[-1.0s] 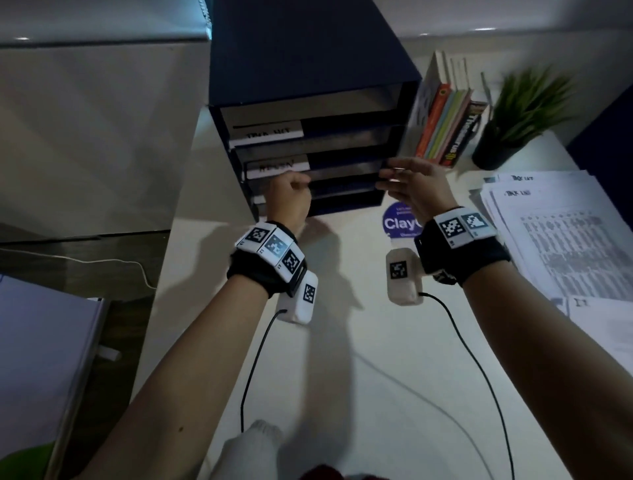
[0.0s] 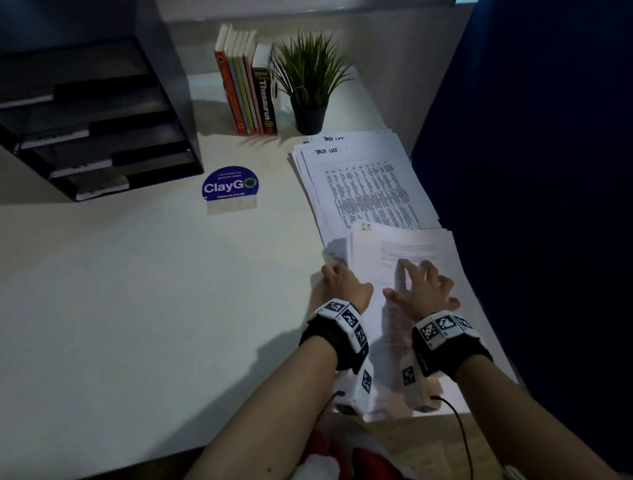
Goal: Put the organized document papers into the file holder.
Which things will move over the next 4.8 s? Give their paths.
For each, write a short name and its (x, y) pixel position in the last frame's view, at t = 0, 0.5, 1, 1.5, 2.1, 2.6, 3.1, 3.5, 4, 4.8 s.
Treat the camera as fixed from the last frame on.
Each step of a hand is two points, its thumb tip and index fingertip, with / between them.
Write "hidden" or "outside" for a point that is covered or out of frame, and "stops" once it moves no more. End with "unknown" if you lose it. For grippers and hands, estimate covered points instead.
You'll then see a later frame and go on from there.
stack of papers marked I.T.: (415, 312) (381, 289) (133, 145) (51, 181) (66, 201) (104, 245) (99, 213) (105, 189) (93, 164) hidden
left hand: (369, 284)/(346, 267) (334, 268)/(323, 250) (85, 125)/(66, 113) (42, 140)/(48, 144) (58, 176)/(77, 174) (92, 233)/(106, 235) (89, 207)/(100, 208) (95, 198)/(102, 201) (94, 191)/(81, 187) (181, 193)/(188, 192)
right hand: (385, 287)/(403, 261) (406, 258)/(432, 248) (288, 182)/(288, 167) (230, 185)/(232, 166) (218, 207)/(208, 191) (188, 222)/(198, 231) (173, 239)/(176, 233) (192, 211)/(188, 203) (180, 172)/(173, 166) (254, 192)/(242, 191)

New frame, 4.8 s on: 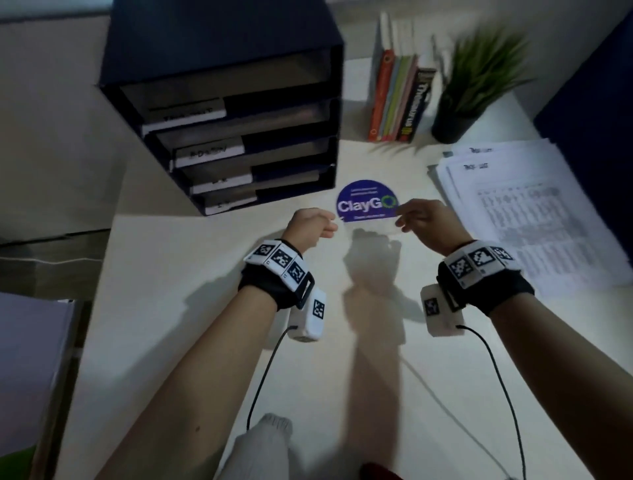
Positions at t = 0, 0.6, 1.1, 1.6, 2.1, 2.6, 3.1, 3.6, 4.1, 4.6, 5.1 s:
stack of papers marked Task List: (529, 218) (488, 226) (496, 217) (420, 244) (376, 120) (355, 223) (345, 204) (316, 214) (284, 176) (258, 109) (253, 92)
left hand: (332, 218)/(343, 219) (487, 222)/(452, 222) (521, 219)/(478, 205) (433, 250)/(394, 233) (335, 176)/(329, 172) (265, 205)/(262, 194) (234, 211)/(233, 192) (212, 199)/(202, 197) (172, 133)/(169, 142) (164, 132)/(150, 116) (195, 114)/(189, 119)
right hand: (418, 222)/(400, 218) (565, 249)/(613, 230) (556, 245)/(604, 232) (516, 266)/(509, 266) (492, 215)/(503, 201) (441, 220)/(457, 218) (420, 217)/(437, 208) (357, 197)/(370, 210) (346, 221)/(337, 211) (317, 111)/(304, 90) (297, 79)/(300, 76)

